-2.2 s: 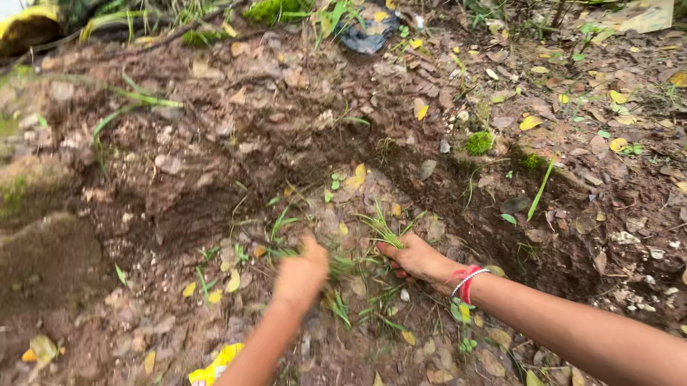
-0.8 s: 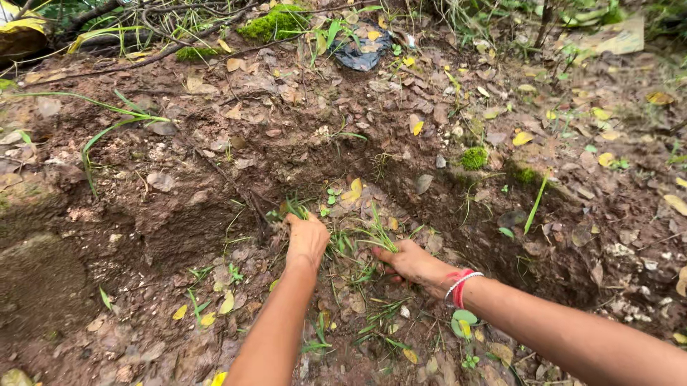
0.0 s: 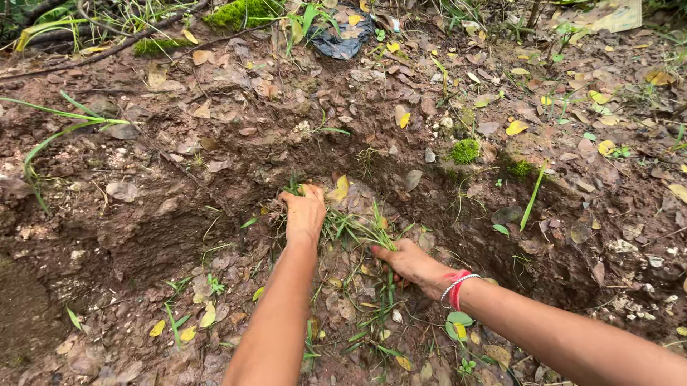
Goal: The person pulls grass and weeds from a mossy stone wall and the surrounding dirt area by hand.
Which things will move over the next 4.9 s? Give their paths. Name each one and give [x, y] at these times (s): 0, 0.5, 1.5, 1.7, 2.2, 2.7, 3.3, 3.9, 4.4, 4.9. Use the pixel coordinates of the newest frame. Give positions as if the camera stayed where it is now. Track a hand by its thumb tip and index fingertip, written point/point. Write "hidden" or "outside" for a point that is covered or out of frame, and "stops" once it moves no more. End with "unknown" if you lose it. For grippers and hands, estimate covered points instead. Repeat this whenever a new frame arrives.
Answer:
bunch of thin grass blades: [378, 234] [380, 236] [385, 239] [387, 236] [367, 293] [367, 330] outside hidden hidden hidden
clump of green grass and weeds: [331, 220] [319, 274] [350, 247] [339, 222] [344, 286] [359, 355] outside hidden hidden hidden
left hand: [309, 208]/[308, 189] [314, 272]/[312, 269] [332, 236]/[329, 222] [328, 211]/[329, 182] [322, 283]/[323, 283] [338, 350]/[335, 345] outside outside outside outside/[508, 381]
right hand: [371, 249]/[386, 267] [374, 251]/[387, 268] [379, 250]/[391, 269] [378, 248]/[392, 267] [365, 312]/[378, 300] [398, 350]/[404, 347] outside outside outside outside

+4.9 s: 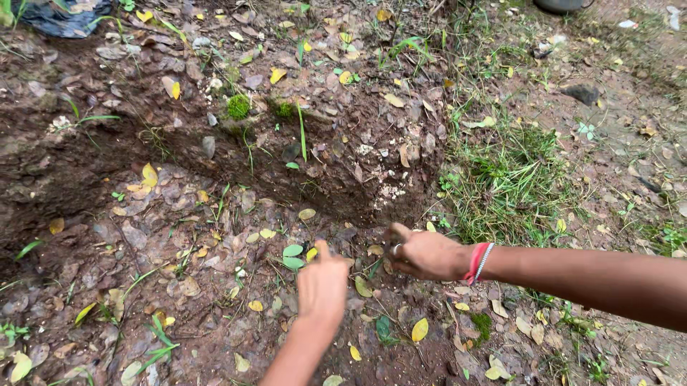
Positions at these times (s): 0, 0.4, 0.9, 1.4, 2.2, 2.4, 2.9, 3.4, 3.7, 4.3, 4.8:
small green weed sprigs: hidden hidden [390, 271] [365, 251] [357, 257] [356, 263] [298, 182] [370, 252] hidden hidden hidden
left hand: [328, 275]/[333, 268] [304, 273]/[306, 272] [331, 291]/[332, 281] [335, 243]/[336, 229] [275, 282]/[260, 290] [286, 277]/[283, 280] [288, 267]/[289, 255] [308, 285]/[307, 269] [299, 285]/[307, 278] [291, 273]/[292, 276] [306, 309]/[310, 293]
right hand: [396, 266]/[403, 263] [386, 250]/[385, 244] [386, 287]/[395, 294] [358, 259]/[378, 267] [348, 266]/[363, 277] [351, 270]/[371, 277] [287, 201]/[304, 216] [359, 265]/[388, 271] [446, 221]/[452, 223] [376, 286]/[405, 276] [355, 271]/[353, 284]

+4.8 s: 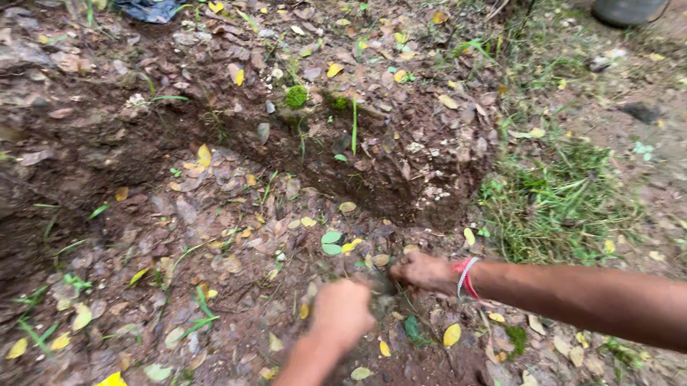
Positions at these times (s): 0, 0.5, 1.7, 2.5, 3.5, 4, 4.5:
left hand: [348, 305]/[351, 290] [339, 271]/[337, 248] [535, 211]/[522, 204] outside unknown
right hand: [395, 273]/[392, 286] [400, 251]/[397, 238] [551, 170]/[556, 137] outside outside outside outside

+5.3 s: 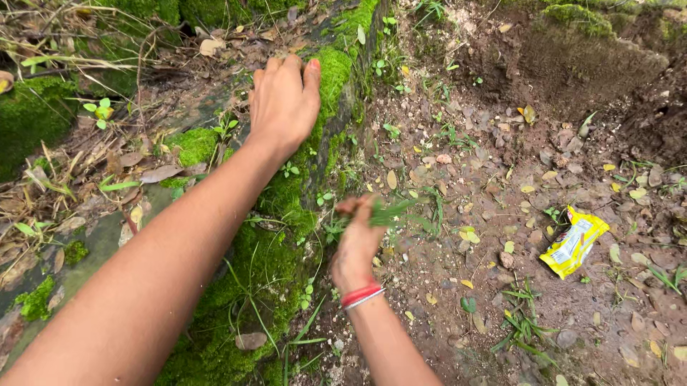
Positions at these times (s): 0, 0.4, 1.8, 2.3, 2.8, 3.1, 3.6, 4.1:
weed with long narrow leaves: [386, 214] [398, 256] [428, 183] [302, 222] [359, 237] [233, 329] [361, 209] [359, 229]
left hand: [313, 63]/[300, 74] [312, 61]/[298, 70] [247, 222]/[250, 146] [252, 214]/[248, 204] [290, 225]/[288, 223] [220, 274]/[211, 258] [336, 214]/[328, 205] [360, 201]/[364, 189]
right hand: [370, 198]/[358, 202] [382, 250]/[369, 259] [361, 185]/[357, 184] [307, 242]/[292, 225] [298, 247]/[297, 236] [236, 301]/[248, 266] [365, 192]/[347, 175] [334, 259]/[332, 251]

